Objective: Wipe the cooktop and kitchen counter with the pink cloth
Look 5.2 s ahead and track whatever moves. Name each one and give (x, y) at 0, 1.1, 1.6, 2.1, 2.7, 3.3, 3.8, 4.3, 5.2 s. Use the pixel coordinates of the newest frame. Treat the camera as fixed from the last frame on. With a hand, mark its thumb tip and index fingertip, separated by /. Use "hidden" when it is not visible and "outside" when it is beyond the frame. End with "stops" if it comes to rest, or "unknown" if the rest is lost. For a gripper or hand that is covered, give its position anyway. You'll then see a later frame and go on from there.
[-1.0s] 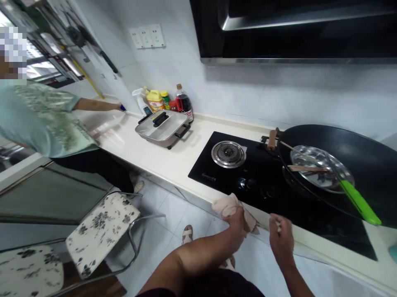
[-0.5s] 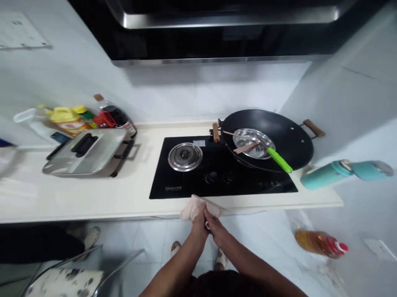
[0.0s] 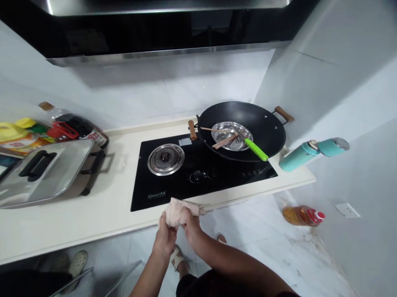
pink cloth: (179, 212) hidden (272, 183) (283, 181) (266, 198) (261, 178) (248, 175) (243, 181) (285, 202)
left hand: (164, 213)/(170, 209) (177, 201)/(174, 194) unknown

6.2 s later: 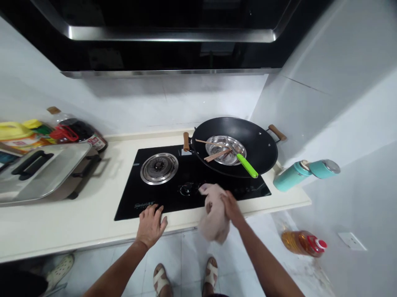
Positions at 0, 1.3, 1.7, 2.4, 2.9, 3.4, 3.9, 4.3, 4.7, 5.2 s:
pink cloth: (214, 214) (214, 179) (204, 208) (200, 213) (240, 201) (203, 221) (198, 216) (201, 204) (189, 257) (265, 206)
right hand: (223, 195)/(220, 193) (212, 183)/(210, 176) (206, 216)/(202, 206) (204, 215)/(203, 205) (237, 206)/(239, 193) (211, 223)/(203, 214) (201, 227)/(193, 219) (207, 212)/(199, 199) (197, 256)/(184, 251) (265, 208)/(265, 201)

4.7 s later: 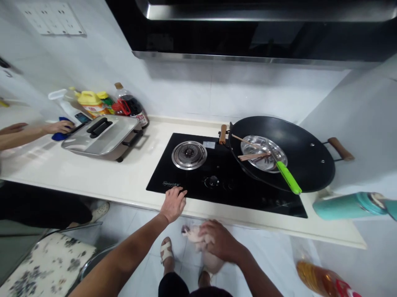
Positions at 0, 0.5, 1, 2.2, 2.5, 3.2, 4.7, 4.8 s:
pink cloth: (203, 243) (294, 225) (204, 205) (184, 193) (180, 190) (181, 179) (213, 171) (211, 169)
left hand: (184, 198)/(187, 191) (185, 198)/(187, 191) (184, 199)/(188, 193) (127, 184)/(129, 182) stops
right hand: (211, 245)/(200, 236) (295, 227)/(296, 220) (205, 215)/(205, 205) (188, 179)/(187, 178) (187, 185)/(194, 179) (193, 181)/(201, 174) (212, 158)/(219, 153) (209, 156)/(213, 150)

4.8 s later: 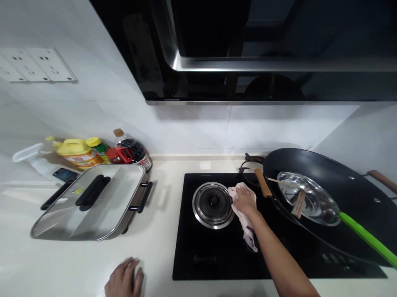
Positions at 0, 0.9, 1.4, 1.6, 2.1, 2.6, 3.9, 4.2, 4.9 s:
pink cloth: (243, 214) (203, 188) (185, 196) (188, 187) (179, 230) (199, 250) (212, 257) (216, 258) (246, 215)
right hand: (237, 197)/(238, 188) (179, 190)/(182, 190) (185, 199)/(186, 188) (187, 189)/(188, 179) (178, 240)/(175, 226) (205, 252)/(205, 233) (208, 252)/(219, 221) (215, 242)/(217, 221) (252, 204)/(259, 207)

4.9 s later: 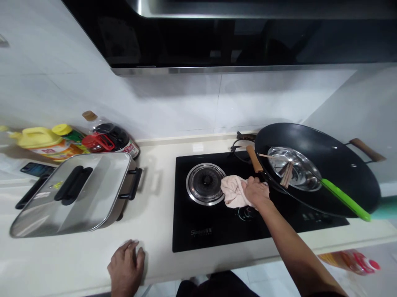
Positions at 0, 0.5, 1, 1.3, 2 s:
pink cloth: (238, 191) (218, 212) (229, 243) (245, 238) (237, 242)
right hand: (243, 181)/(249, 182) (217, 201)/(229, 195) (240, 233)/(243, 219) (252, 224)/(257, 210) (249, 224)/(251, 217)

